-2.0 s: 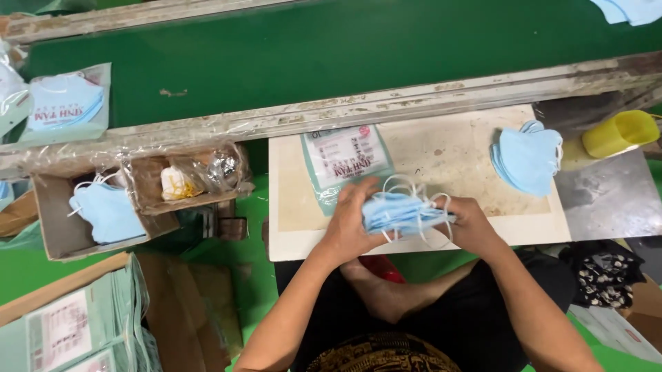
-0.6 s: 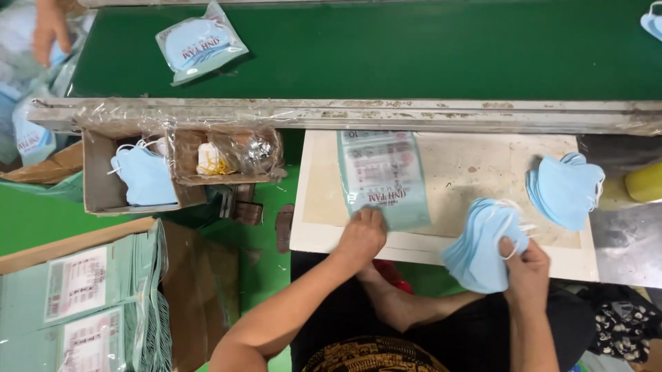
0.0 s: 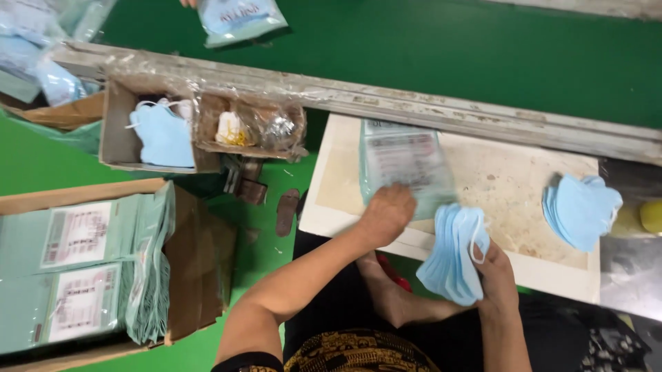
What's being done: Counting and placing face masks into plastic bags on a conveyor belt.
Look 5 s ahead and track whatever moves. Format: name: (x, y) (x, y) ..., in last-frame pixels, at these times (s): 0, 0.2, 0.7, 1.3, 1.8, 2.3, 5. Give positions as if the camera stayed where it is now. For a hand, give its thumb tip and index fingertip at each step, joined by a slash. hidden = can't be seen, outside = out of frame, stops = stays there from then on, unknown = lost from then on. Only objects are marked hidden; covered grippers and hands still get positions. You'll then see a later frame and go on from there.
stack of blue face masks: (455, 253) (465, 242) (459, 270) (460, 251) (466, 211) (411, 313) hidden
green printed plastic bag: (408, 170) (441, 173) (453, 197) (452, 173) (452, 188) (425, 299) hidden
left hand: (403, 210)/(405, 209) (439, 226)/(436, 224) (449, 237)/(444, 235) (446, 238)/(450, 227) (458, 255)/(452, 243) (406, 285)/(405, 269) unknown
right hand: (472, 243)/(468, 229) (485, 233)/(480, 223) (476, 249)/(479, 242) (486, 249)/(508, 233) (468, 241)/(463, 237) (451, 307)/(432, 283) (450, 224)/(453, 223)

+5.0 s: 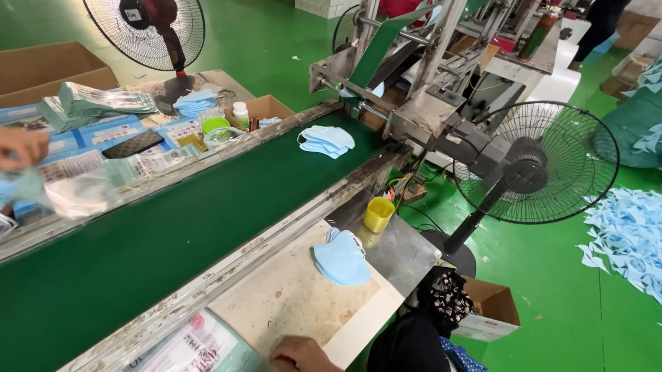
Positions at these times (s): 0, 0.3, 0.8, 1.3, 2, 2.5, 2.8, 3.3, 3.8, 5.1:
stack of blue face masks: (327, 141) (327, 141) (327, 141) (327, 141) (294, 167) (254, 172) (229, 275) (282, 355) (297, 345) (315, 338)
green printed plastic bag: (197, 349) (197, 349) (197, 349) (197, 349) (197, 349) (197, 349) (197, 349) (197, 349) (197, 349) (198, 371)
right hand: (278, 361)/(279, 358) (296, 343)/(288, 336) (288, 350)/(285, 350) (293, 335)/(292, 334) (300, 163)/(317, 146) (266, 189)/(259, 171) (252, 287)/(234, 263) (302, 344)/(290, 306) (320, 354)/(300, 323) (320, 324)/(316, 323)

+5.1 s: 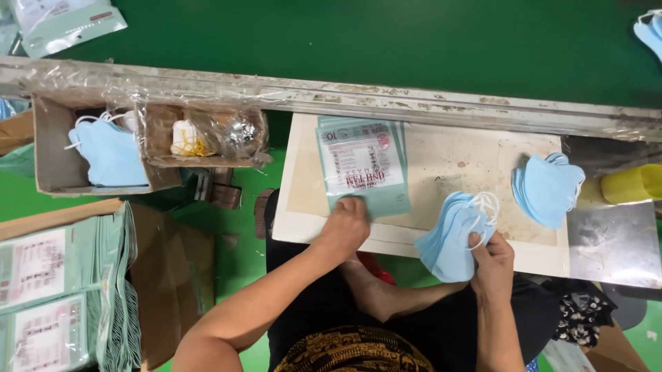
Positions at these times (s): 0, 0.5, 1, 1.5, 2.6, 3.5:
stack of blue face masks: (455, 238) (434, 245) (431, 244) (428, 242) (431, 247) (436, 220)
green printed plastic bag: (363, 170) (366, 169) (362, 171) (366, 169) (424, 195) (433, 183)
left hand: (354, 224)/(354, 209) (363, 210)/(364, 205) (358, 219)/(355, 209) (361, 209)/(362, 202) (410, 247)/(405, 246) (429, 242)/(428, 230)
right hand: (474, 235)/(469, 229) (451, 239)/(448, 222) (450, 236)/(443, 220) (450, 235)/(441, 218) (446, 237)/(451, 226) (445, 247)/(440, 235)

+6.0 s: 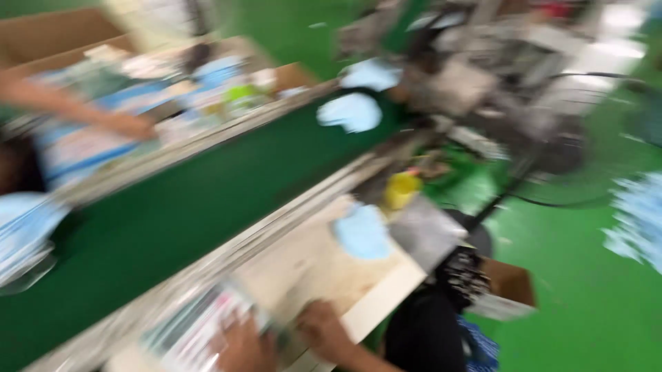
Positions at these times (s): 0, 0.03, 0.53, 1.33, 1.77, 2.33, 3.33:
stack of blue face masks: (350, 112) (350, 112) (350, 112) (350, 112) (281, 145) (242, 214) (300, 325)
right hand: (303, 334)/(300, 326) (303, 338)/(301, 329) (293, 318)/(291, 316) (331, 217)/(323, 223) (292, 154)/(308, 122) (278, 236)/(274, 202) (328, 318)/(317, 307)

